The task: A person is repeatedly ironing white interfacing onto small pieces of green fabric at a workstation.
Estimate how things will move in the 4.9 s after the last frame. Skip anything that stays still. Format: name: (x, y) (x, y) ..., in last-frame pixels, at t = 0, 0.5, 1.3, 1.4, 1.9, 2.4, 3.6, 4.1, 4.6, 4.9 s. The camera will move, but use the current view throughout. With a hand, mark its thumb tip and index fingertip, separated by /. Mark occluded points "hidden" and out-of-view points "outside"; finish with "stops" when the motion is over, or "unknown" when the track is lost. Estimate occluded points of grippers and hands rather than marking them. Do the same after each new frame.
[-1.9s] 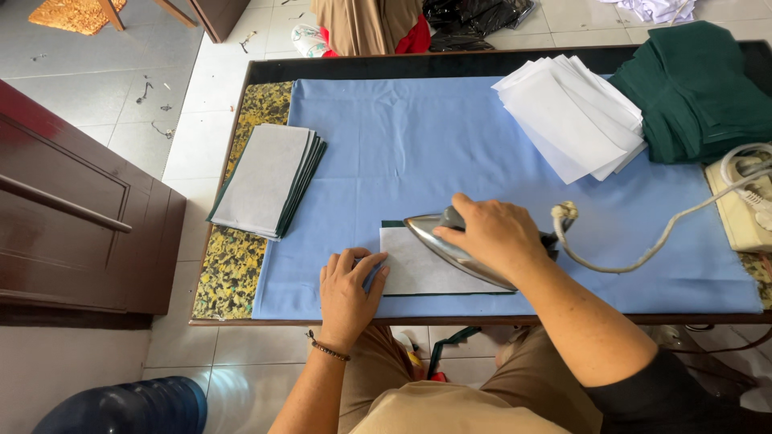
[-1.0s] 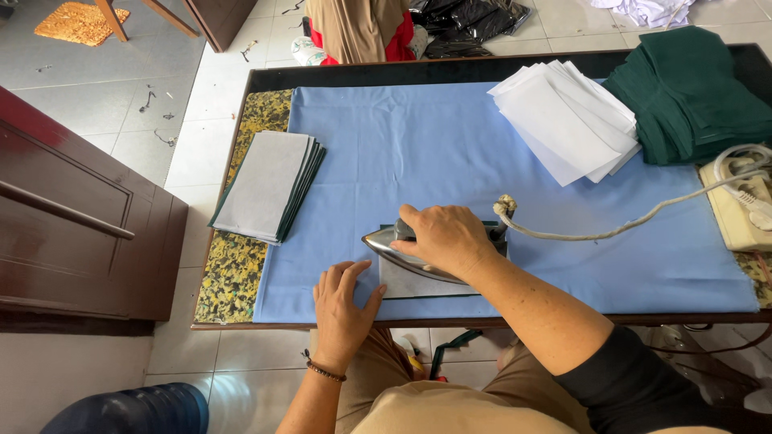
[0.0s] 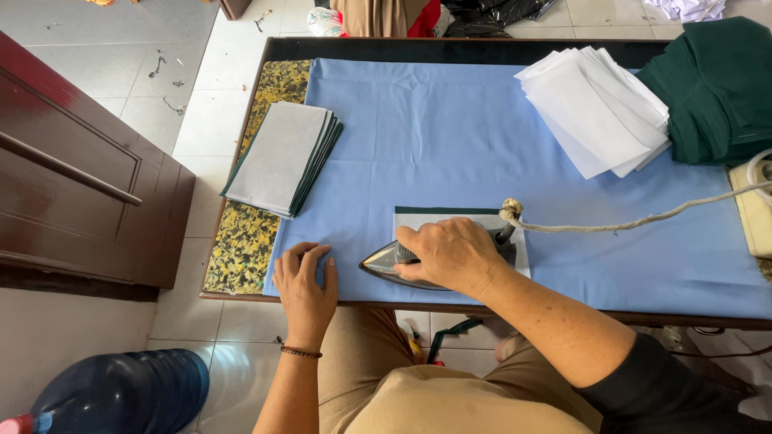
steel iron with gray handle: (440, 259) (475, 263) (482, 248) (470, 242) (459, 230) (507, 231) (620, 238) (622, 238) (614, 236) (606, 231)
green fabric piece with white interfacing: (458, 229) (458, 229) (458, 229) (458, 229) (458, 229) (458, 229) (458, 229) (531, 241) (553, 235) (504, 255)
left hand: (327, 258)/(327, 250) (331, 259)/(330, 249) (395, 274)/(373, 243) (395, 274)/(373, 243) (395, 271)/(397, 256) (406, 260)/(397, 253) (485, 233)/(485, 209) (518, 223)/(516, 209) (453, 222)/(434, 195) (417, 254)/(410, 230)
right hand: (398, 268)/(416, 249) (441, 273)/(454, 251) (438, 250)/(462, 234) (427, 242)/(451, 226) (416, 225)/(440, 212) (467, 213)/(494, 207) (583, 207)/(618, 207) (585, 203)/(618, 207) (581, 204)/(615, 207) (564, 193)/(612, 205)

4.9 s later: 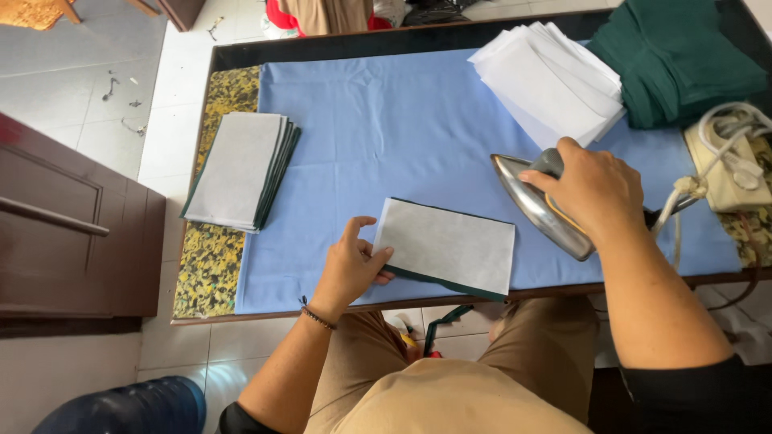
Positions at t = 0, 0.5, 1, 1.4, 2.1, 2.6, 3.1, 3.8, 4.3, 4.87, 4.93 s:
steel iron with gray handle: (564, 205) (455, 224) (450, 220) (470, 226) (502, 233) (417, 257) (456, 249) (575, 205) stops
green fabric piece with white interfacing: (445, 248) (417, 244) (417, 244) (417, 244) (417, 244) (417, 244) (417, 244) (441, 237) (409, 186) (440, 220) (415, 239)
left hand: (387, 251)/(378, 228) (382, 252)/(373, 233) (383, 253)/(377, 237) (383, 259)/(384, 244) (358, 254)/(354, 235) (314, 251)/(307, 240) (320, 253)/(320, 237) (387, 241)/(388, 236) (394, 248)/(362, 205) (386, 228)/(370, 194) (387, 227)/(371, 192)
right hand: (523, 172)/(571, 178) (425, 220)/(453, 203) (421, 217)/(448, 200) (439, 219)/(469, 204) (468, 224)/(500, 209) (400, 263)/(426, 245) (434, 256)/(454, 242) (460, 204)/(438, 186) (450, 158)/(457, 141) (549, 179)/(572, 153) (556, 184)/(585, 158)

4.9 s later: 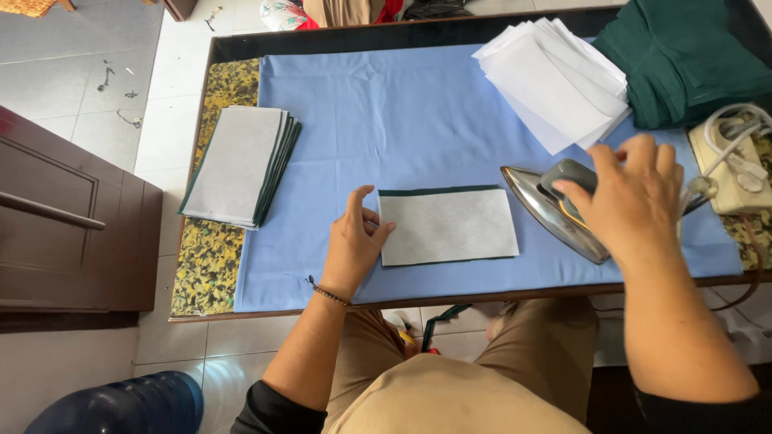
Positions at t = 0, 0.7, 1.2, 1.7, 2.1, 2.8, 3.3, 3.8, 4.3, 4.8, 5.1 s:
steel iron with gray handle: (579, 211) (438, 221) (422, 218) (426, 221) (430, 220) (430, 220) (429, 218) (431, 217) (423, 241) (450, 224) (507, 212)
left hand: (389, 226)/(373, 190) (338, 251)/(316, 236) (331, 252)/(324, 246) (328, 252)/(324, 247) (327, 253)/(325, 248) (327, 253)/(324, 247) (327, 252)/(324, 247) (326, 253)/(324, 247) (318, 259)/(315, 241) (367, 259)/(364, 237) (394, 265)/(390, 243)
right hand: (562, 184)/(592, 158) (411, 213)/(443, 196) (394, 195)/(414, 189) (427, 231)/(409, 184) (432, 226)/(415, 185) (427, 223)/(419, 185) (398, 218)/(418, 195) (396, 212)/(419, 193) (387, 252)/(403, 225) (410, 214)/(434, 197) (469, 195)/(498, 182)

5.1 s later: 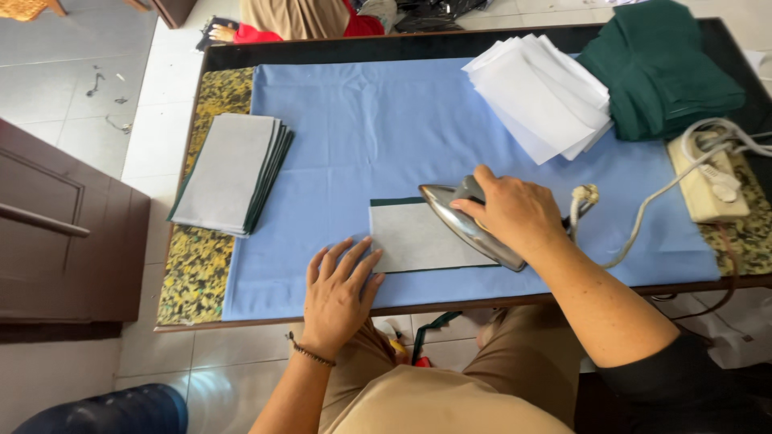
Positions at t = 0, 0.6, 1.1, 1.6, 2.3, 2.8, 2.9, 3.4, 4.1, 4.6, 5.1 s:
steel iron with gray handle: (492, 222) (563, 219) stops
green fabric piece: hidden hidden (662, 62) (662, 62) (681, 129) (441, 268) (433, 255) (429, 234) stops
white interfacing sheet: hidden hidden hidden hidden hidden hidden hidden (531, 103) (531, 103) (531, 103) (530, 85)
left hand: (382, 275)/(378, 253) (382, 275)/(381, 252) (429, 190)/(432, 186) (635, 86)/(667, 73) (617, 112)/(612, 105) (386, 241)/(380, 236) (385, 228)/(378, 224) (378, 203)/(374, 198) (394, 264)/(388, 229) (367, 267)/(364, 250) (364, 259)/(365, 245)
right hand: (456, 205)/(484, 193) (567, 174)/(590, 149) (683, 95)/(693, 92) (679, 96)/(679, 93) outside (492, 232)/(488, 231) (480, 223)/(476, 220) (479, 209)/(472, 203) (548, 203)/(534, 185) (561, 169)/(545, 140) (566, 116)/(553, 117)

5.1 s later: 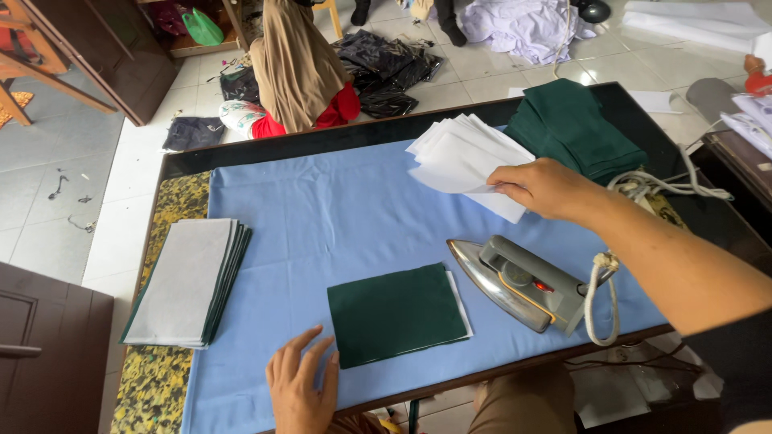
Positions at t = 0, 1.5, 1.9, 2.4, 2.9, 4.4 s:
steel iron with gray handle: (521, 282) (521, 282) (520, 284) (445, 300) (440, 298) (454, 306)
white interfacing sheet: (468, 166) (397, 324) (383, 337) stops
left hand: (333, 354)/(333, 340) (345, 335)/(327, 310) (344, 336)/(336, 312) (342, 335)/(343, 319) (343, 338)/(343, 319) (344, 339)/(336, 320)
right hand: (504, 190)/(493, 191) (450, 294)/(455, 294) (491, 253)/(507, 233) (402, 285)/(428, 272) (397, 285)/(427, 276) (414, 290)/(441, 280)

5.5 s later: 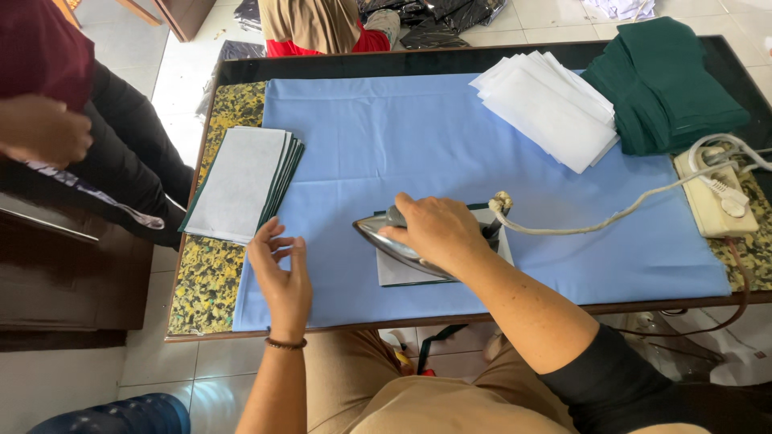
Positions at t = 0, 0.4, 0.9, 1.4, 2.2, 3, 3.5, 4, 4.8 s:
steel iron with gray handle: (428, 241) (412, 260) (411, 262) (416, 258) (435, 246) (442, 245) (457, 243) (470, 241) (503, 238)
left hand: (296, 241)/(275, 223) (279, 244)/(253, 229) (271, 247)/(243, 234) (268, 249)/(242, 237) (382, 295)/(380, 286) (388, 277)/(382, 252) stops
right hand: (385, 230)/(408, 223) (371, 261)/(390, 242) (370, 266)/(392, 254) (375, 257)/(398, 244) (395, 236)/(421, 229) (411, 226)/(433, 220) (425, 222)/(450, 216) (442, 217)/(466, 211) (475, 212)/(501, 206)

